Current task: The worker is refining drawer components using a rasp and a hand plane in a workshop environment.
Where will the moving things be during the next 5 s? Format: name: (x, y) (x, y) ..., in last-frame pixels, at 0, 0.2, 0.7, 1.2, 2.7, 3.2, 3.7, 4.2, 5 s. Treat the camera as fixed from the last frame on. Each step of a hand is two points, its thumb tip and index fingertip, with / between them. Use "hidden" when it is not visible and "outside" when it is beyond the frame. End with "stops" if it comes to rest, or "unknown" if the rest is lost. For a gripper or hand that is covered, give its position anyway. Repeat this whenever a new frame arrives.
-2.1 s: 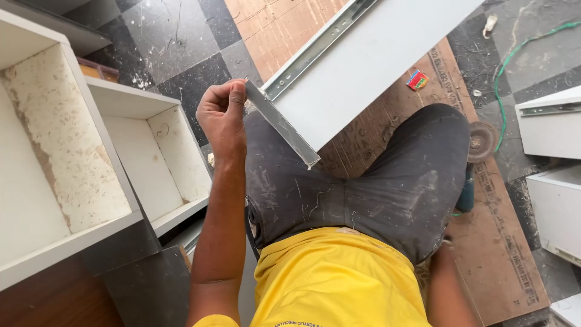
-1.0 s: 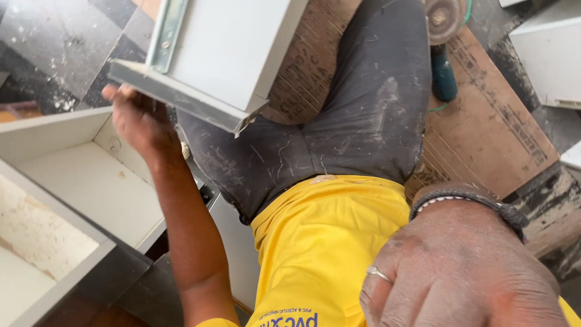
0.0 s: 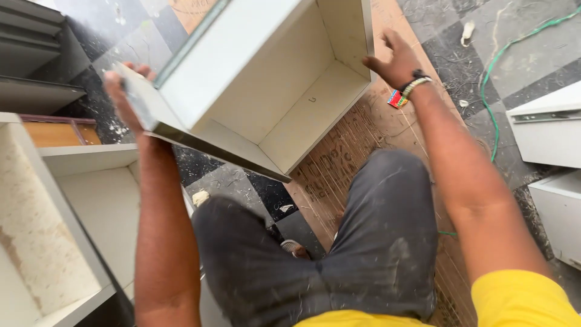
white drawer with dark gray front: (263, 77) (263, 65) (264, 66) (334, 85) (332, 87) (349, 83) (349, 68) (343, 79) (359, 78)
metal rasp with black and yellow handle: hidden hidden hidden hidden outside outside (474, 82) (471, 138) (493, 134)
left hand: (114, 73)/(131, 66) (122, 103)/(142, 74) (198, 88)/(185, 82) (261, 105)/(255, 99) (290, 67)/(284, 66) (296, 78)/(292, 74) (324, 78)/(323, 50) (353, 147)/(364, 156) (454, 63)/(457, 65)
right hand: (367, 59)/(384, 36) (356, 40)/(363, 28) (366, 12)/(377, 4) (414, 46)/(426, 42) outside outside (454, 98)/(442, 101) (460, 149)/(449, 144) (476, 153)/(466, 146)

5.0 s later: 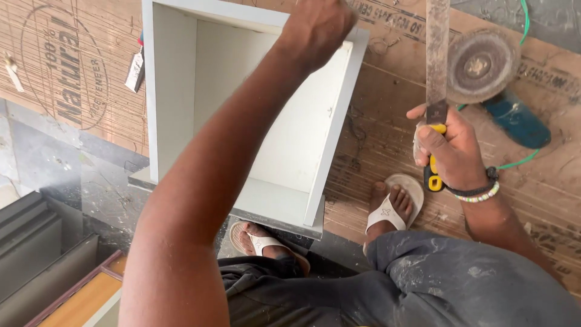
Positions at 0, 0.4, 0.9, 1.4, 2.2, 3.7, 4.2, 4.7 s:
white drawer with dark gray front: (254, 118) (245, 108) (236, 113) (224, 103) (212, 97) (221, 83) (200, 61) (218, 82)
metal rasp with black and yellow handle: (437, 86) (420, 33) (221, 2) outside (183, 1) outside outside (288, 30)
left hand: (338, 24)/(346, 21) (310, 42)/(307, 24) (190, 52)/(177, 57) (196, 64)/(190, 59) (196, 49)/(180, 44) (193, 46)/(179, 39) (181, 31)/(155, 20) (242, 30)/(255, 49)
right hand: (426, 128)/(416, 116) (429, 99)/(418, 79) (221, 9)/outside outside (180, 3)/(188, 2) outside (252, 1)/(261, 4) (304, 34)/(303, 32)

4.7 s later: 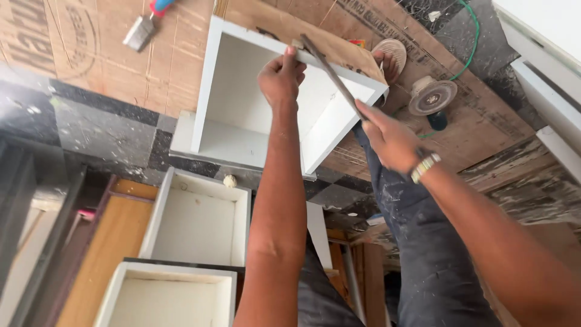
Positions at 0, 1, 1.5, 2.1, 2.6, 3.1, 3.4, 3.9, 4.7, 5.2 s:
white drawer with dark gray front: (272, 100) (294, 88) (300, 93) (273, 101) (239, 122) (227, 127) (202, 133) (229, 107) stops
metal rasp with black and yellow handle: (350, 100) (390, 103) (404, 89) (437, 124) (246, 176) (190, 182) (185, 173) (209, 153) (201, 125) (193, 112)
left hand: (292, 48)/(297, 60) (334, 63)/(333, 71) (338, 66)/(332, 75) (375, 73)/(373, 68) (222, 154)/(223, 156) (205, 159)/(212, 160) (190, 167)/(183, 152) (207, 141)/(213, 135) (223, 135)/(222, 120) (206, 123)/(202, 105)
right hand: (366, 123)/(358, 100) (411, 124)/(403, 103) (418, 122)/(410, 102) (443, 146)/(434, 117) (266, 193)/(250, 159) (193, 196)/(193, 172) (193, 190)/(191, 169) (209, 160)/(213, 147) (215, 146)/(217, 130) (201, 118)/(198, 105)

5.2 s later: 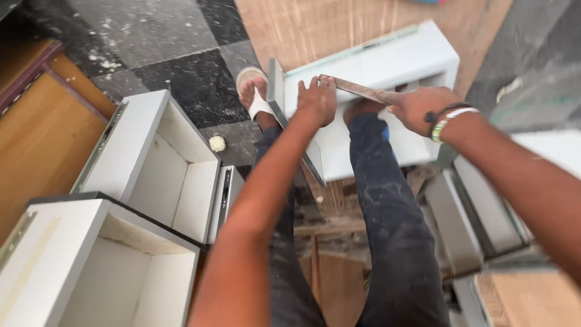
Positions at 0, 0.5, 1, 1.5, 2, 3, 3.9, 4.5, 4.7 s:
metal rasp with black and yellow handle: (377, 95) (418, 110) (435, 81) (461, 75) (487, 74) (405, 136) (299, 146) (291, 130) (289, 138)
left hand: (327, 96)/(328, 75) (374, 147)/(357, 85) (400, 132)/(383, 66) (441, 103)/(390, 63) (460, 93)/(416, 57) (387, 191)/(384, 191) (281, 184)/(277, 191) (280, 164)/(277, 170) (280, 176)/(278, 182)
right hand: (397, 112)/(383, 93) (440, 114)/(423, 95) (460, 103)/(444, 85) (478, 89)/(462, 71) (514, 95)/(497, 76) (391, 165)/(391, 147) (302, 125)/(314, 100) (307, 102)/(310, 94) (310, 114)/(301, 106)

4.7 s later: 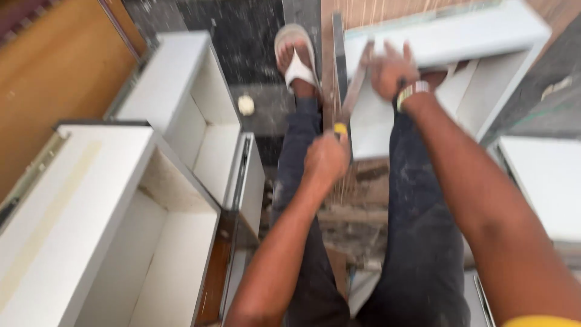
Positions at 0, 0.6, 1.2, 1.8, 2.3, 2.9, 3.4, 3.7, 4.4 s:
white drawer with dark gray front: (436, 77) (436, 77) (436, 77) (433, 83) (447, 94) (431, 107) (423, 88) (446, 110) outside
metal rasp with black and yellow handle: (350, 98) (348, 100) (432, 92) (473, 113) (475, 149) (322, 177) (303, 176) (304, 170) (557, 173)
left hand: (345, 134)/(335, 144) (354, 127)/(342, 136) (405, 136)/(387, 136) (346, 72)/(345, 76) (420, 122)/(411, 126) (325, 162)/(331, 162) (308, 159)/(312, 160) (311, 159)/(312, 159) outside/(563, 166)
right hand: (372, 77)/(361, 68) (371, 71)/(350, 57) (420, 92)/(418, 83) (473, 111)/(454, 109) (464, 165)/(464, 150) (363, 157)/(374, 144) (340, 114)/(357, 99) (385, 151)/(393, 133) outside

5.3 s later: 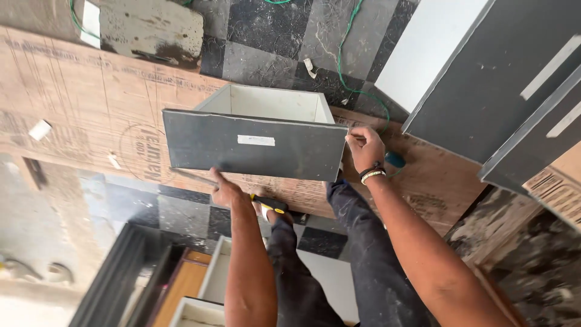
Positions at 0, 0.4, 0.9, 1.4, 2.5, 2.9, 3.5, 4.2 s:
white drawer with dark gray front: (259, 132) (261, 133) (268, 130) (272, 134) (258, 134) (318, 189) (391, 278) outside
metal rasp with black and yellow handle: (231, 191) (154, 168) (160, 138) (163, 130) (159, 148) (245, 174) (418, 271) outside
left hand: (214, 164)/(224, 175) (156, 160)/(162, 157) (175, 133)/(164, 139) (183, 133)/(176, 136) (175, 127)/(173, 137) (266, 174)/(257, 168) (421, 282)/(410, 273) outside
right hand: (347, 136)/(351, 133) (338, 146)/(348, 138) (338, 142)/(353, 142) (328, 138)/(346, 133) (325, 154)/(342, 154) (366, 256)/(359, 251) outside outside

